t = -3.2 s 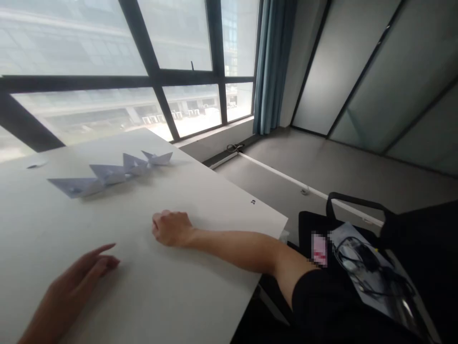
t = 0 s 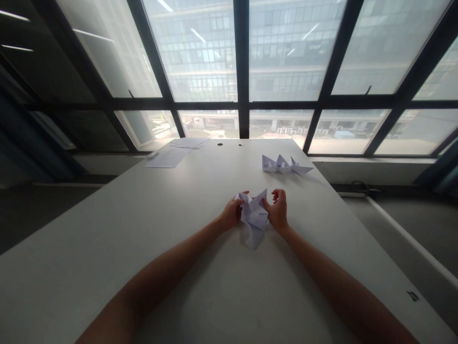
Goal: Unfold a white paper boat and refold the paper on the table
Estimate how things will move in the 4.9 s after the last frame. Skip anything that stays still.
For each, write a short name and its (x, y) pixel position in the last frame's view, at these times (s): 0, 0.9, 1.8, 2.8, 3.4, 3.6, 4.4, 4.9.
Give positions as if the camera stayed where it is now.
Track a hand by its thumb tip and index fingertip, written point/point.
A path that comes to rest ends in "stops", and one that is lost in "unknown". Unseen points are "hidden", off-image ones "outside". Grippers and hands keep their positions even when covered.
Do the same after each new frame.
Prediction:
white paper boat: (253, 218) (253, 199) (254, 190) (255, 200) (254, 208) stops
left hand: (246, 201)/(249, 193) (235, 186)/(234, 193) (240, 194)/(236, 183) (228, 196)/(230, 188) (242, 203)/(245, 194) (249, 214)/(250, 199) stops

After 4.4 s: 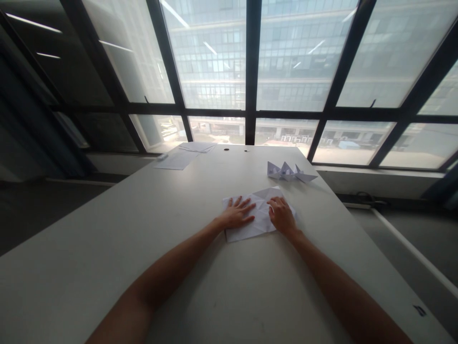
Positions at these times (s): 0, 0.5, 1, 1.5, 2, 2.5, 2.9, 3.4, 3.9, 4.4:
right hand: (272, 207)/(267, 202) (262, 214)/(264, 204) stops

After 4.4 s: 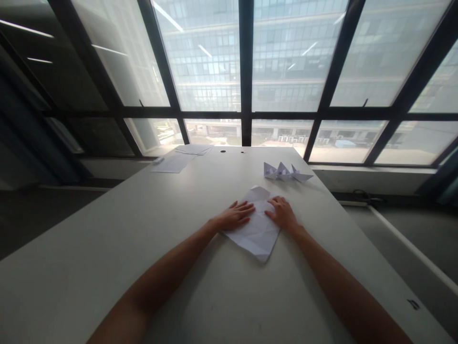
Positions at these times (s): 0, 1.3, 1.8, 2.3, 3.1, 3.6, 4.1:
white paper boat: (256, 223) (254, 198) (256, 196) (260, 203) (259, 218) (256, 217) (260, 220)
left hand: (249, 220)/(257, 209) (238, 204)/(246, 203) (247, 204)/(245, 189) (243, 196)/(237, 183) (258, 223)/(258, 208) stops
right hand: (267, 211)/(266, 202) (274, 207)/(264, 200) (271, 202)/(267, 200) (281, 196)/(283, 201) (268, 208)/(266, 195) (254, 215)/(255, 204) (267, 211)/(270, 201)

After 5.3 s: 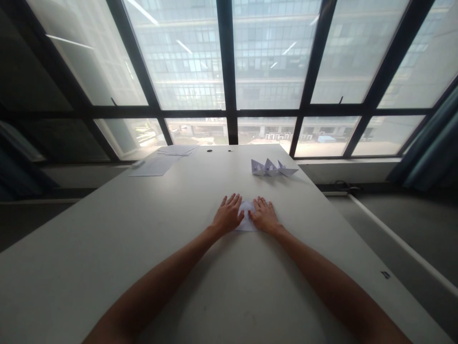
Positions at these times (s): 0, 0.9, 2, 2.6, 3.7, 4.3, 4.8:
left hand: (242, 211)/(241, 197) (249, 219)/(248, 205) (249, 219)/(247, 204) (248, 219)/(247, 204) (245, 212)/(246, 203) (247, 216)/(246, 204) (244, 217)/(242, 203)
right hand: (250, 211)/(254, 200) (261, 205)/(267, 196) (251, 210)/(252, 201) (265, 201)/(266, 196) (254, 203)/(250, 205) (264, 199)/(259, 190) (257, 208)/(257, 200)

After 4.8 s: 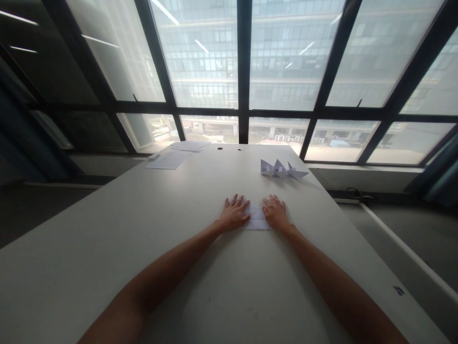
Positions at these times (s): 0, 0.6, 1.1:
right hand: (264, 208)/(264, 200) (257, 212)/(250, 201) (254, 215)/(249, 204)

